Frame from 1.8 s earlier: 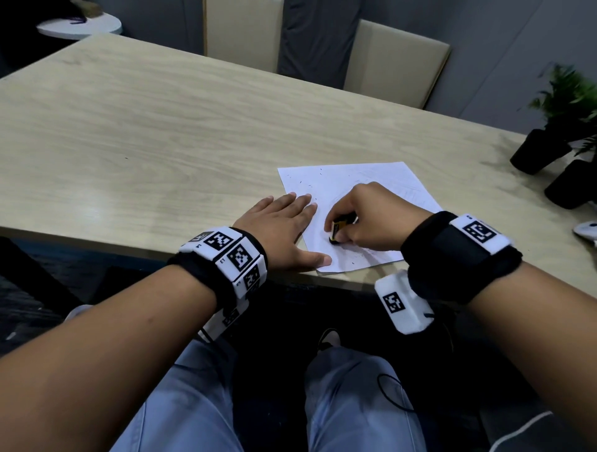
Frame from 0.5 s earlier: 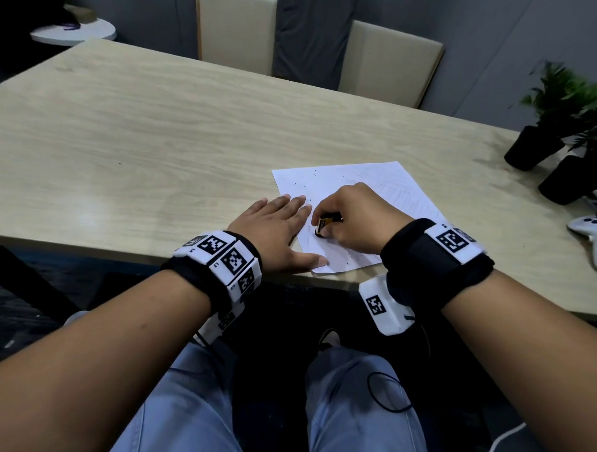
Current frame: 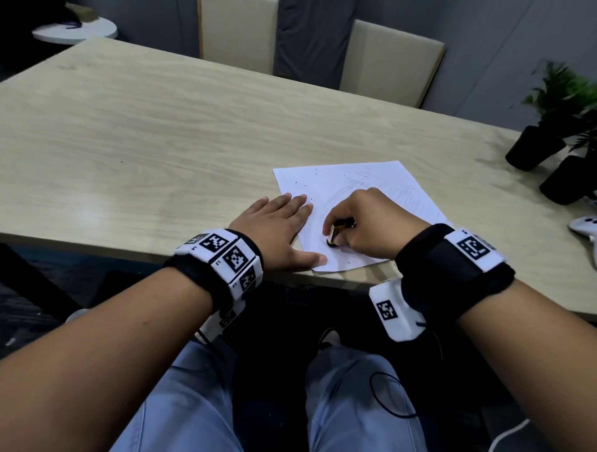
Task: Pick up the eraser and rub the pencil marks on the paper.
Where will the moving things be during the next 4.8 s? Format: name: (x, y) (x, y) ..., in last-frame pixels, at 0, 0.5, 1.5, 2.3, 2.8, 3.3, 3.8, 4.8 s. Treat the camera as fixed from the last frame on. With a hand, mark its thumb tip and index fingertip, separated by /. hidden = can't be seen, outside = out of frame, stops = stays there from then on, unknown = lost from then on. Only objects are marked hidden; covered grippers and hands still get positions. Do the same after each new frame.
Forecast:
eraser with yellow and black sleeve: (337, 231) (338, 232) (354, 244) (343, 229) (323, 226) (327, 207) (328, 209) (320, 208)
right hand: (340, 241)/(325, 238) (334, 236)/(324, 235) (354, 249)/(340, 248) (344, 236)/(331, 234) (324, 235)/(308, 231) (328, 217)/(315, 215) (327, 218)/(315, 215) (319, 210)/(307, 208)

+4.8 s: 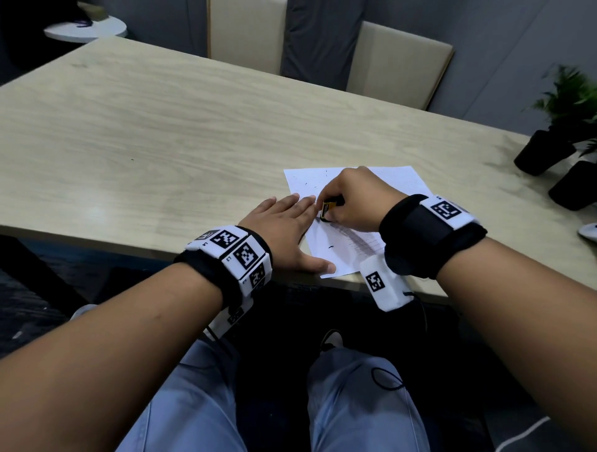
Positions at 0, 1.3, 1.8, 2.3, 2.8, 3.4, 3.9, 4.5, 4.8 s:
eraser with yellow and black sleeve: (327, 209) (345, 225) (340, 221) (351, 223) (356, 239) (347, 224) (354, 231) (351, 233) (374, 253)
right hand: (327, 211)/(315, 208) (345, 231)/(335, 230) (340, 227)/(328, 225) (352, 231)/(340, 228) (354, 243)/(343, 240) (347, 233)/(333, 229) (356, 242)/(342, 239) (352, 237)/(341, 235) (372, 258)/(363, 261)

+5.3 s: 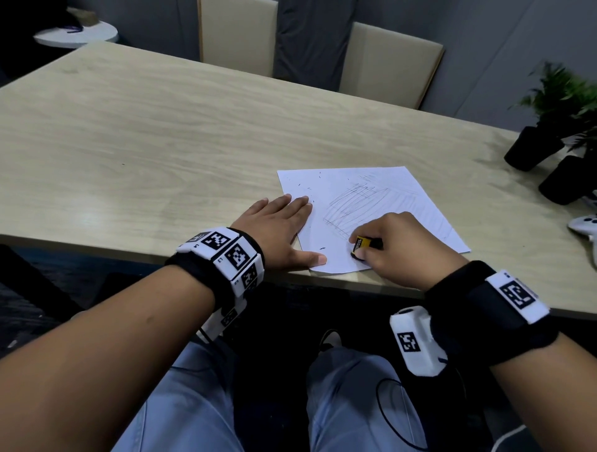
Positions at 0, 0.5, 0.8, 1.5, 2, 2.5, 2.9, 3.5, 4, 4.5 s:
eraser with yellow and black sleeve: (363, 246) (350, 241) (353, 232) (356, 238) (355, 241) (357, 241) (393, 239) (396, 242) (387, 242) (368, 253)
left hand: (325, 255)/(312, 198) (325, 255)/(312, 199) (325, 255)/(313, 198) (324, 255)/(312, 198) (325, 255)/(312, 198) (325, 255)/(312, 198) (324, 252)/(314, 197) (346, 257)/(342, 214) stops
right hand: (361, 249)/(356, 255) (347, 239)/(342, 241) (355, 237)/(351, 237) (354, 237)/(349, 241) (352, 239)/(340, 235) (354, 243)/(350, 243) (386, 241)/(378, 235) (391, 243)/(383, 234) (381, 245)/(374, 238) (361, 255)/(353, 240)

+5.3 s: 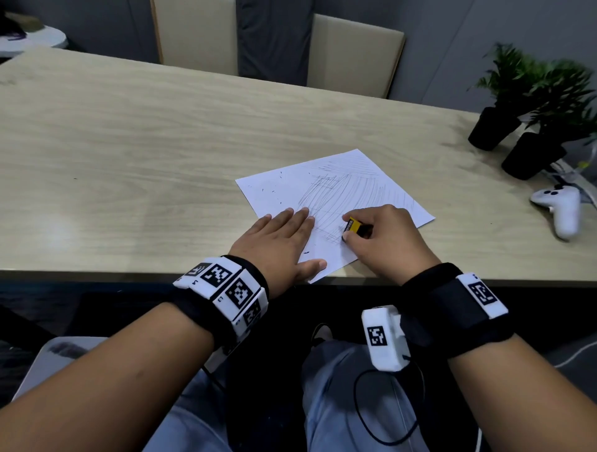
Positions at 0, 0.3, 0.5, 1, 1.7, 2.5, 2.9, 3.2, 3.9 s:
eraser with yellow and black sleeve: (355, 227) (360, 228) (343, 229) (346, 236) (350, 238) (332, 237) (326, 236) (340, 229) (337, 231)
left hand: (324, 257)/(313, 210) (323, 257)/(313, 210) (323, 257)/(313, 210) (323, 257)/(313, 210) (324, 257)/(313, 210) (306, 257)/(301, 212) (310, 257)/(302, 207) stops
right hand: (348, 232)/(340, 224) (353, 231)/(346, 221) (341, 232)/(334, 222) (339, 240)/(331, 226) (345, 241)/(336, 226) (324, 240)/(317, 221) (320, 237)/(311, 218) (329, 232)/(321, 215) (328, 233)/(320, 217)

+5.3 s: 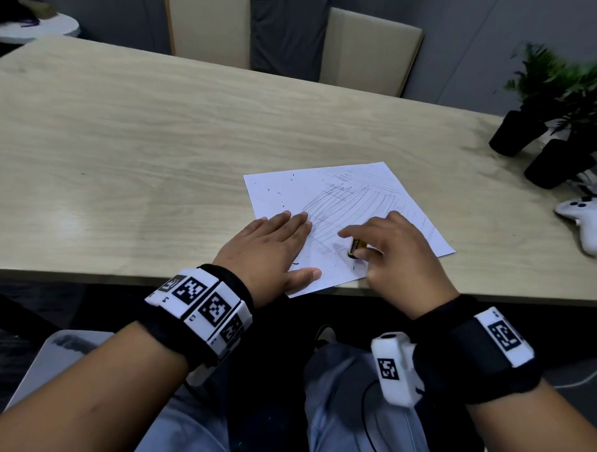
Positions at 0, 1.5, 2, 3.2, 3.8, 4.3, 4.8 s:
eraser with yellow and black sleeve: (357, 247) (350, 255) (346, 252) (354, 240) (364, 251) (365, 257) (370, 257)
right hand: (361, 255)/(339, 239) (357, 261)/(334, 249) (344, 261)/(332, 243) (349, 243)/(341, 235) (353, 256)/(343, 246) (376, 264)/(355, 259) (384, 266)/(359, 264)

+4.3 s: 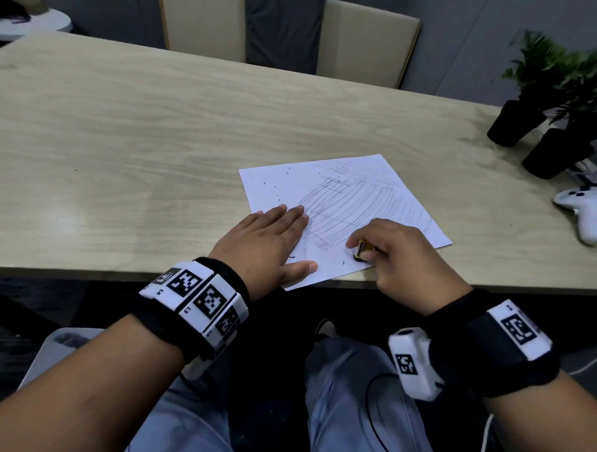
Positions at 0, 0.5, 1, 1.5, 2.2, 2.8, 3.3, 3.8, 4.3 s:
eraser with yellow and black sleeve: (362, 250) (366, 250) (374, 253) (360, 259) (349, 245) (340, 247) (336, 251) (341, 244) (332, 245)
white paper with pencil marks: (338, 212) (338, 212) (338, 212) (338, 212) (324, 207) stops
left hand: (316, 257)/(311, 205) (316, 257)/(311, 204) (316, 258)/(311, 205) (316, 258)/(311, 206) (328, 240)/(326, 201) (321, 241)/(323, 205) stops
right hand: (373, 257)/(351, 251) (381, 258)/(356, 257) (392, 261)/(367, 260) (373, 264)/(348, 266) (345, 250)/(334, 241) (346, 255)/(330, 254) (341, 260)/(328, 261) (351, 250)/(332, 250) (343, 250)/(327, 253)

